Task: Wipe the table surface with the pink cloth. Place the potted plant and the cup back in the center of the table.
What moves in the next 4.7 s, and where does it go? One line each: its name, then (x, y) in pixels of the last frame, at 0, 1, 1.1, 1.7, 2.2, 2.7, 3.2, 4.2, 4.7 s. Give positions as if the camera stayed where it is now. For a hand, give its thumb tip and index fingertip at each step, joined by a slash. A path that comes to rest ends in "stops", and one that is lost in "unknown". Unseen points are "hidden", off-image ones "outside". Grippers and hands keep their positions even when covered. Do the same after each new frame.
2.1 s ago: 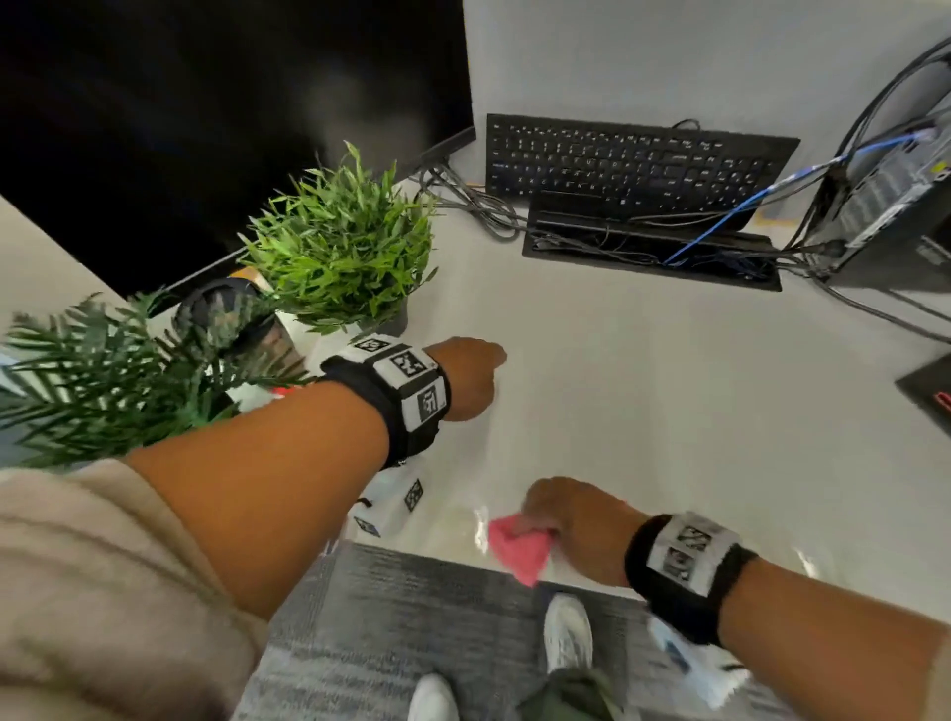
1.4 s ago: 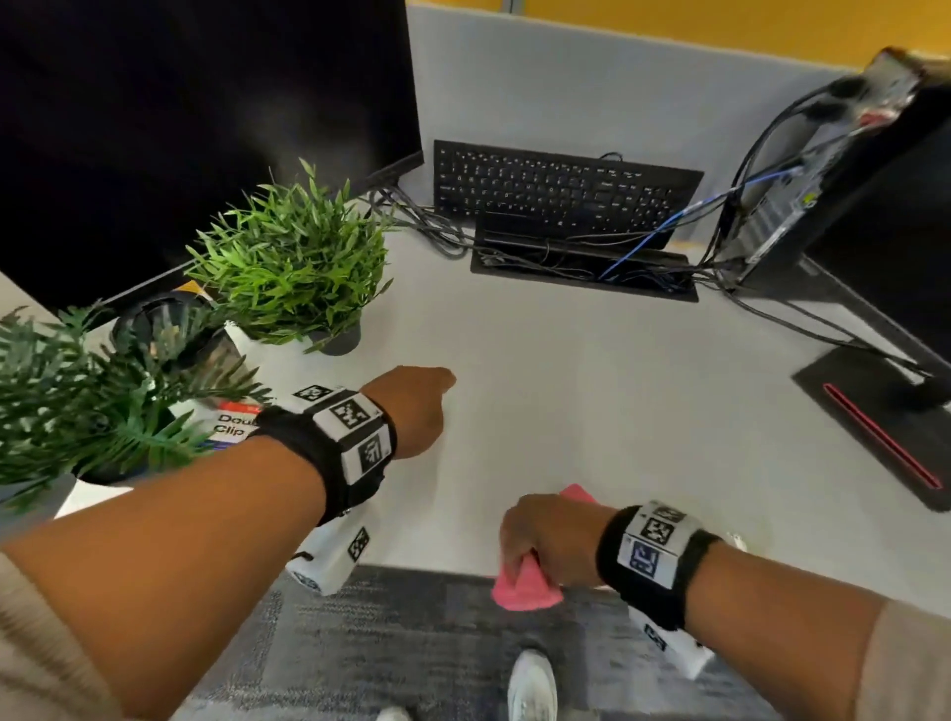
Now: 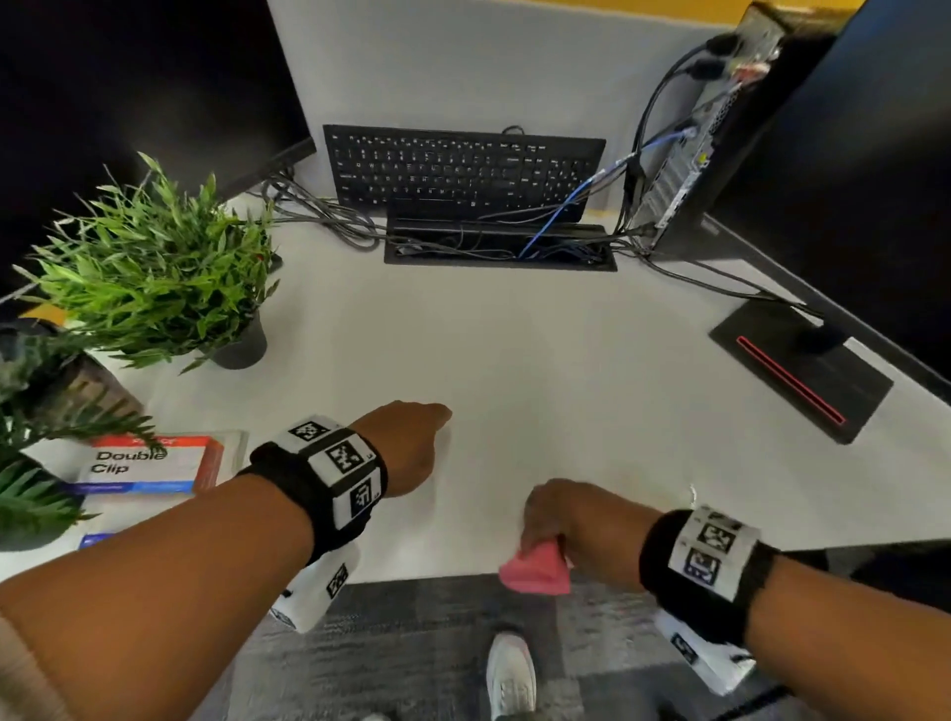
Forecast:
pink cloth: (538, 569) (550, 412) (555, 482) (657, 455) (726, 487) (414, 593) (523, 476) hidden hidden
potted fern-like plant: (33, 453) (33, 453) (33, 453) (33, 453) (33, 453) (33, 453) (33, 453) (33, 453) outside
left hand: (420, 435)/(447, 401) (481, 459)/(508, 437) (485, 458)/(505, 442) (520, 471)/(538, 455) (479, 456)/(504, 432) (426, 475)/(457, 445) (390, 477)/(398, 455) outside outside
right hand: (555, 548)/(562, 567) (553, 413)/(561, 436) (570, 476)/(554, 481) (671, 463)/(662, 479) (747, 519)/(718, 495) (426, 593)/(413, 611) (515, 487)/(505, 497) (27, 503)/(38, 510) unknown

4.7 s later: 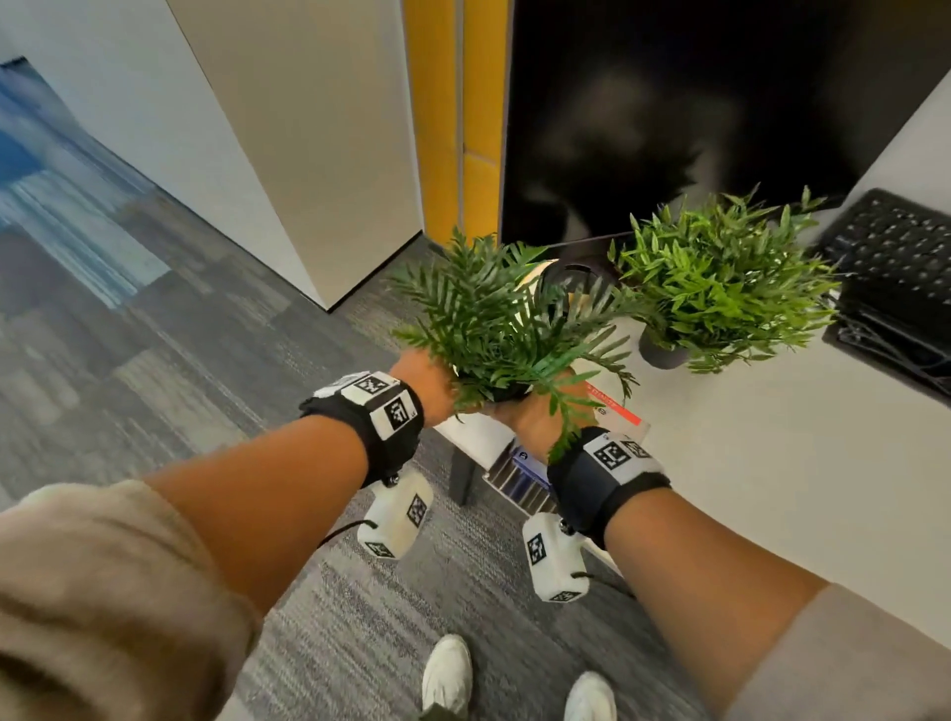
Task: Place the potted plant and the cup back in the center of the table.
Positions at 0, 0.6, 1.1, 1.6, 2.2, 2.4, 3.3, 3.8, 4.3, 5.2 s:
potted fern-like plant: (502, 334) (672, 250) outside (883, 326) (866, 316) (887, 312) outside stops
tan cup with black lid: (572, 294) (572, 294) (572, 294) (572, 294) (572, 294) (572, 294) (572, 294) (571, 309) (565, 306) outside
left hand: (468, 393)/(456, 380) (818, 270)/(629, 312) outside (900, 369)/(865, 333) (872, 363)/(836, 343) (899, 372)/(856, 357) (712, 434)/(704, 434) (567, 297)/(554, 307) (550, 284)/(555, 304) outside

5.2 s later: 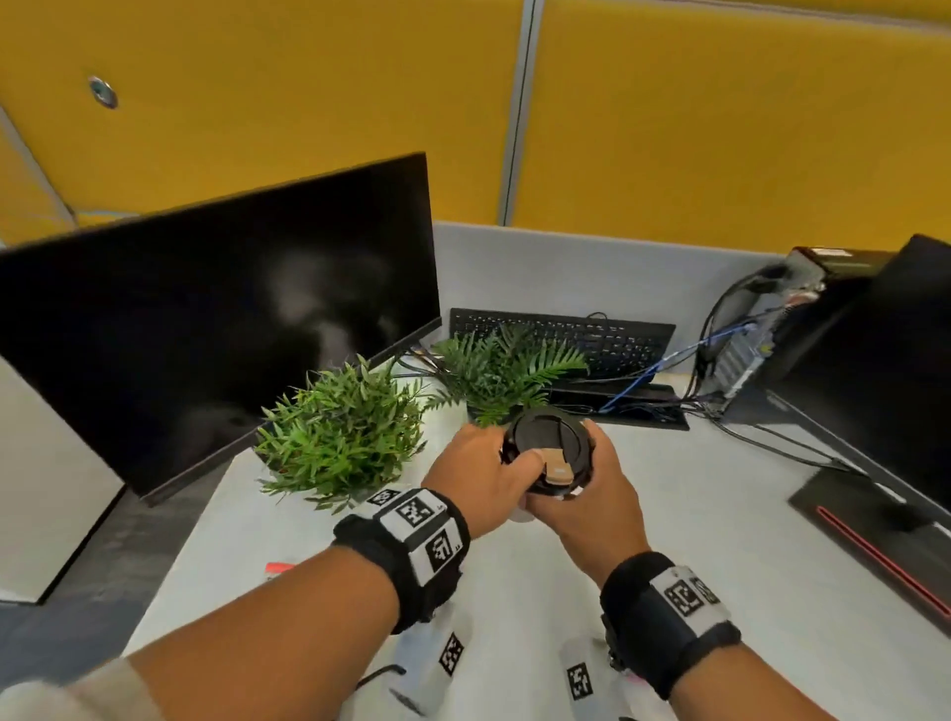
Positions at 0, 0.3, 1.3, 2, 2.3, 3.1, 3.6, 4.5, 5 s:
potted bushy light-green plant: (342, 434) (342, 434) (342, 434) (353, 433) (356, 429) (406, 413) (636, 387) (657, 401) (649, 405)
tan cup with black lid: (547, 455) (576, 440) (549, 411) stops
left hand: (538, 450)/(518, 459) (572, 435)/(559, 445) (535, 454)/(519, 409) (295, 432)/(281, 417) (305, 438)/(297, 451) (349, 427)/(364, 426) (614, 387)/(626, 393) (664, 395)/(668, 399) (661, 394)/(646, 393)
right hand: (515, 499)/(551, 431) (559, 463)/(590, 421) (547, 431)/(579, 401) (389, 492)/(406, 461) (354, 508)/(376, 464) (396, 496)/(408, 461) (640, 452)/(639, 419) (669, 429)/(673, 409) (692, 443)/(686, 437)

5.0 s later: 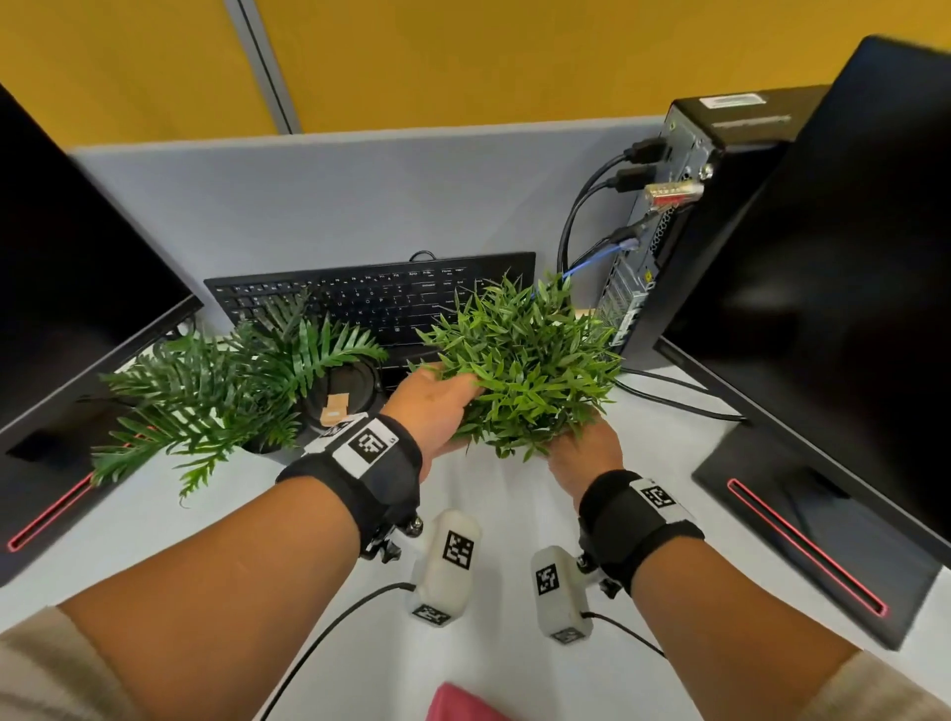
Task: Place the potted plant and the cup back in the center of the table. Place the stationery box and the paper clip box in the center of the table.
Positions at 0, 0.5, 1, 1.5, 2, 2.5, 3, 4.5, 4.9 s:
left hand: (478, 382)/(471, 375) (283, 529)/(285, 537) outside outside outside outside outside outside outside
right hand: (547, 432)/(539, 424) (303, 573)/(297, 564) outside outside outside outside outside outside outside

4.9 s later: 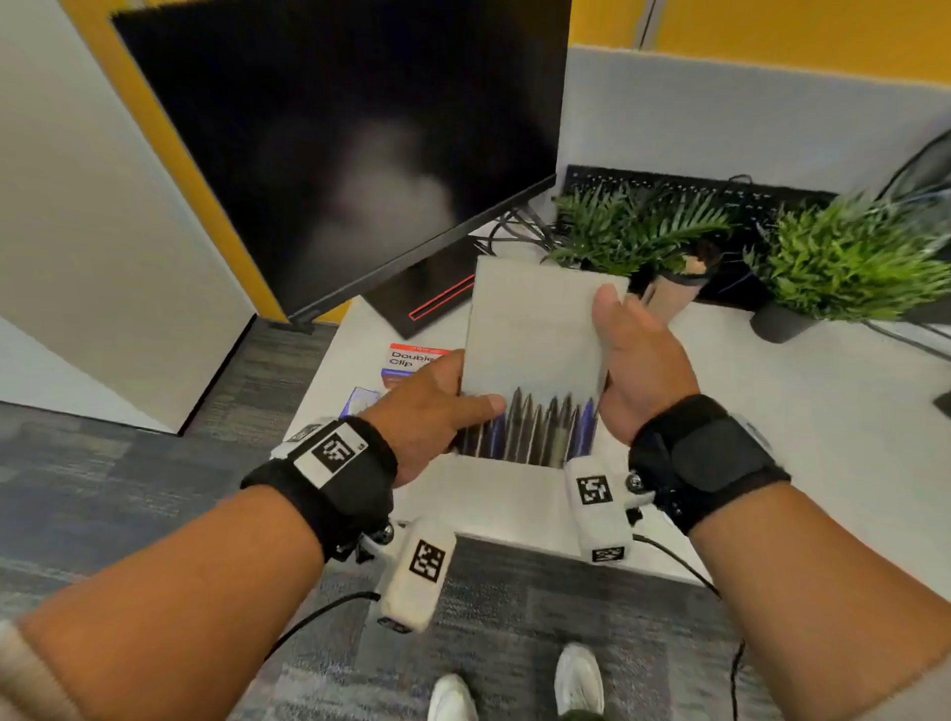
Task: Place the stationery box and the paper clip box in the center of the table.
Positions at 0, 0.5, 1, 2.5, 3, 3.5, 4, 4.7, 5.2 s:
notebook with pen-print cover: (535, 361) (720, 356) (733, 359) (708, 348) (722, 347) stops
Double Clip box: (413, 364) (413, 364) (413, 364) (413, 364) (413, 364) (434, 371) (447, 368) (631, 344) (639, 345)
left hand: (502, 393)/(509, 368) (704, 375)/(704, 374) (715, 380)/(688, 361) (699, 380)/(706, 350) (645, 366)/(638, 363) (413, 389)/(414, 351) (423, 370)/(433, 335) (611, 350)/(609, 310) (625, 346)/(621, 311)
right hand: (594, 289)/(572, 297) (752, 368)/(745, 347) (760, 374)/(776, 357) (738, 389)/(733, 342) (673, 354)/(670, 355) (465, 387)/(459, 360) (460, 381)/(467, 349) (656, 359)/(660, 317) (672, 353)/(664, 328)

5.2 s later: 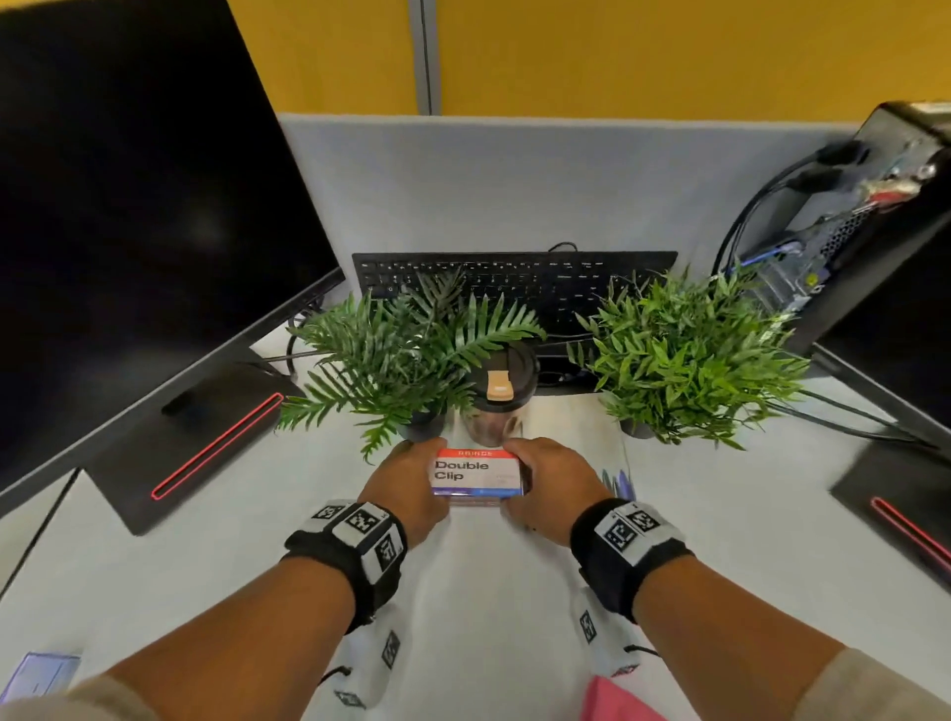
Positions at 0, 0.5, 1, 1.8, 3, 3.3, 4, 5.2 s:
pink cloth: (617, 703) (617, 703) (617, 703) (617, 703) (617, 703) (617, 703) (617, 703) outside
small blue stapler box: (40, 678) (40, 678) (67, 684) (119, 695) (470, 528) (470, 532) (472, 533) (466, 554)
left hand: (445, 494)/(442, 438) (426, 509)/(431, 446) (80, 705)/(66, 655) outside/(83, 690) (445, 546)/(449, 505) (447, 533)/(435, 484) (457, 555)/(448, 505) outside
right hand: (504, 498)/(495, 458) (517, 486)/(510, 443) (215, 661)/(210, 639) outside/(106, 638) (493, 545)/(489, 509) (507, 509)/(512, 485) (506, 559)/(502, 522) outside

